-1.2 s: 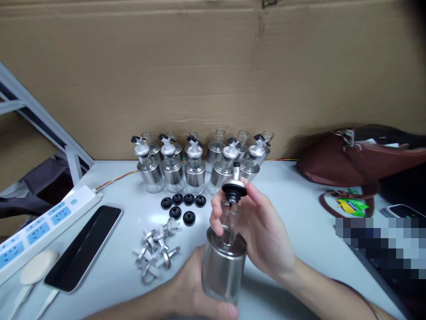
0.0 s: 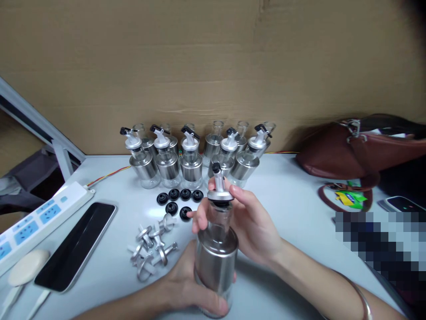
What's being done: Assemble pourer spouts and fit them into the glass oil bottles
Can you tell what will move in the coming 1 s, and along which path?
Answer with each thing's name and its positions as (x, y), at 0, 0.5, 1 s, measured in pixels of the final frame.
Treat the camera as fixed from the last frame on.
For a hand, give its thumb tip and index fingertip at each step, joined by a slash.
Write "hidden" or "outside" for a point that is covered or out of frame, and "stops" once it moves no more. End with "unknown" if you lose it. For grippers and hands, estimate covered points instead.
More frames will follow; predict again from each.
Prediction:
assembled silver and black pourer spout: (220, 189) (217, 189) (223, 204)
glass oil bottle with steel sleeve: (216, 258) (213, 255) (217, 267)
left hand: (233, 319)/(229, 274) (223, 311)/(230, 273) outside/(228, 284)
right hand: (227, 181)/(213, 193) (223, 184)/(204, 184) (227, 193)/(211, 204)

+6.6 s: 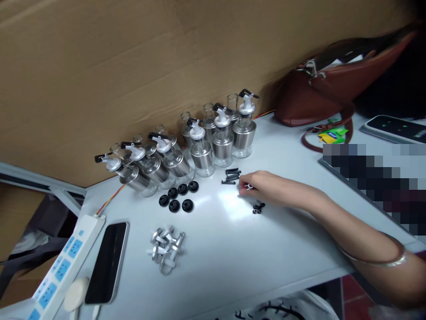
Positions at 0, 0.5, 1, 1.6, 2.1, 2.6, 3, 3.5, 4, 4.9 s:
silver pourer spout body: (248, 187) (222, 201) (221, 211) (218, 206) (216, 213) (219, 215) (222, 218) (221, 216) (225, 221) (209, 216)
small black spout tip cap: hidden hidden (207, 220) (209, 219) (209, 220) (212, 222) (215, 225) (215, 224) (218, 230) (199, 211)
right hand: (240, 192)/(242, 196) (201, 208)/(207, 209) (213, 222)/(212, 207) (218, 210)/(211, 208) (217, 216)/(212, 216) (219, 223)/(214, 216) (217, 231)/(217, 219) (215, 224)/(218, 216) (217, 228)/(225, 221) (211, 229)/(207, 218)

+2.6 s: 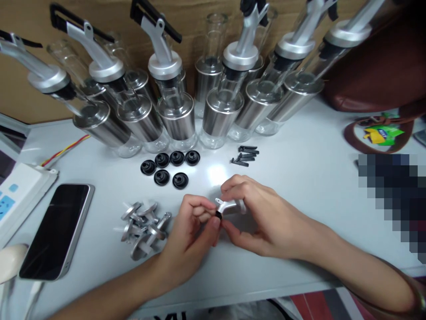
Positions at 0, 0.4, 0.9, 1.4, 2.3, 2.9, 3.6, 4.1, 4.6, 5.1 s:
silver pourer spout body: (229, 205) (231, 210) (234, 210) (242, 221) (215, 205) (211, 200) (226, 198) (231, 193) (239, 180) (239, 197)
small black spout tip cap: (218, 215) (221, 220) (222, 220) (227, 230) (199, 194) (198, 185) hidden hidden hidden hidden
black round rubber stopper: (180, 180) (180, 180) (180, 180) (180, 180) (180, 180) (180, 180) (180, 180) (201, 199) (222, 217) (210, 206)
left hand: (220, 216)/(213, 211) (219, 218)/(214, 210) (220, 215)/(215, 204) (218, 217)/(225, 217) (226, 216)/(220, 196) (213, 209)/(214, 204) (200, 217)/(198, 181) (197, 209)/(199, 199) (221, 222)/(222, 211) (206, 203)/(204, 195)
right hand: (226, 216)/(223, 207) (219, 225)/(225, 211) (221, 218)/(229, 209) (225, 226)/(246, 222) (215, 224)/(211, 207) (239, 167)/(230, 161) (238, 198)/(222, 192) (244, 196)/(232, 189) (248, 187)/(245, 183) (253, 200)/(249, 200)

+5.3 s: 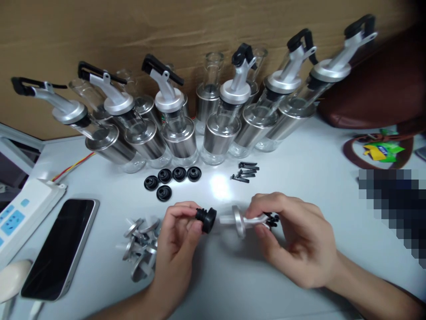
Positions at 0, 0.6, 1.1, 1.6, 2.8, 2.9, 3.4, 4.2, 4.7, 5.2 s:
silver pourer spout body: (242, 221) (223, 217) (222, 218) (223, 223) (219, 219) (220, 216) (220, 213) (214, 220) (214, 226) (216, 233)
black round rubber stopper: (206, 219) (207, 216) (209, 219) (211, 226) (211, 223) (216, 226) (218, 223) (217, 231) (217, 239) (218, 245)
left hand: (200, 217)/(198, 216) (206, 220)/(198, 208) (208, 226)/(204, 217) (213, 231)/(216, 224) (211, 227)/(213, 217) (216, 230)/(209, 212) (216, 229)/(222, 214) (217, 243)/(211, 215) (220, 256)/(211, 217) (219, 262)/(212, 236)
right hand: (257, 221)/(250, 224) (233, 220)/(223, 217) (228, 215)/(226, 220) (224, 218)/(232, 233) (224, 215)/(218, 214) (224, 224)/(214, 214) (224, 223)/(213, 214) (228, 241)/(208, 222) (229, 253)/(208, 233) (235, 257)/(214, 244)

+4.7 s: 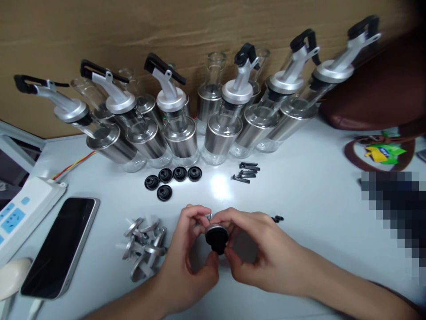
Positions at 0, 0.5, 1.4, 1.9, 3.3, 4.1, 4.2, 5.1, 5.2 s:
silver pourer spout body: (214, 226) (217, 233) (214, 216) (220, 219) (221, 224) stops
small black spout tip cap: hidden hidden (207, 197) (212, 202) (212, 207) stops
black round rubber stopper: (217, 239) (219, 246) (214, 230) (220, 234) (222, 241) (225, 244) (224, 244) (223, 246) (223, 247)
black plastic spout lever: (241, 180) (241, 180) (241, 180) (241, 180) (220, 201) (219, 205) (219, 204) (222, 207) (222, 208)
left hand: (220, 256)/(212, 216) (219, 262)/(212, 235) (218, 233)/(219, 216) (226, 239)/(224, 217) (224, 241)/(233, 228) (230, 248)/(234, 231) (230, 249)/(234, 230) (229, 253)/(231, 232) (230, 255)/(230, 232)
right hand: (229, 253)/(209, 233) (235, 257)/(214, 244) (224, 230)/(214, 225) (250, 185)/(249, 189) (236, 212)/(232, 220) (233, 211)/(220, 210) (233, 211)/(220, 210) (218, 243)/(226, 222) (220, 243)/(225, 224)

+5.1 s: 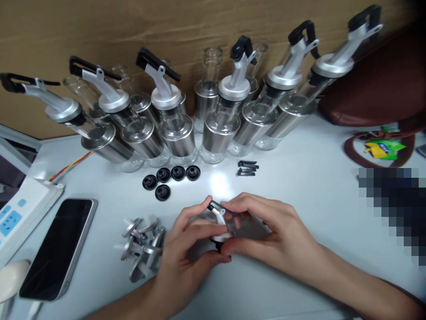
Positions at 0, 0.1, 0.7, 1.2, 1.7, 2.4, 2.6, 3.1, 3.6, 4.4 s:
glass oil bottle with steel sleeve: hidden hidden hidden (287, 84) (287, 84) (287, 84) (287, 84) outside (309, 276) outside
silver pourer spout body: (221, 226) (221, 227) (219, 223) (214, 222) (226, 227) (230, 252) (239, 248) (239, 243) (209, 217) hidden
black round rubber stopper: (221, 246) (221, 247) (220, 241) (218, 235) (232, 244) (239, 270) (245, 266) (240, 263) (214, 234) hidden
black plastic spout lever: (219, 207) (220, 208) (216, 204) (210, 204) (219, 214) (219, 224) (231, 223) (235, 214) (202, 190) hidden
left hand: (227, 253)/(229, 232) (229, 255)/(228, 232) (226, 248)/(227, 223) (216, 239)/(226, 224) (211, 252)/(242, 236) (227, 257)/(255, 267) (231, 256)/(260, 265) (226, 254)/(259, 263) (221, 237)/(222, 217) unknown
right hand: (216, 243)/(224, 222) (218, 243)/(223, 224) (219, 230)/(220, 220) (214, 234)/(221, 219) (225, 237)/(218, 232) outside/(404, 69) (317, 43)/(304, 46) outside (371, 236)/(292, 192) unknown

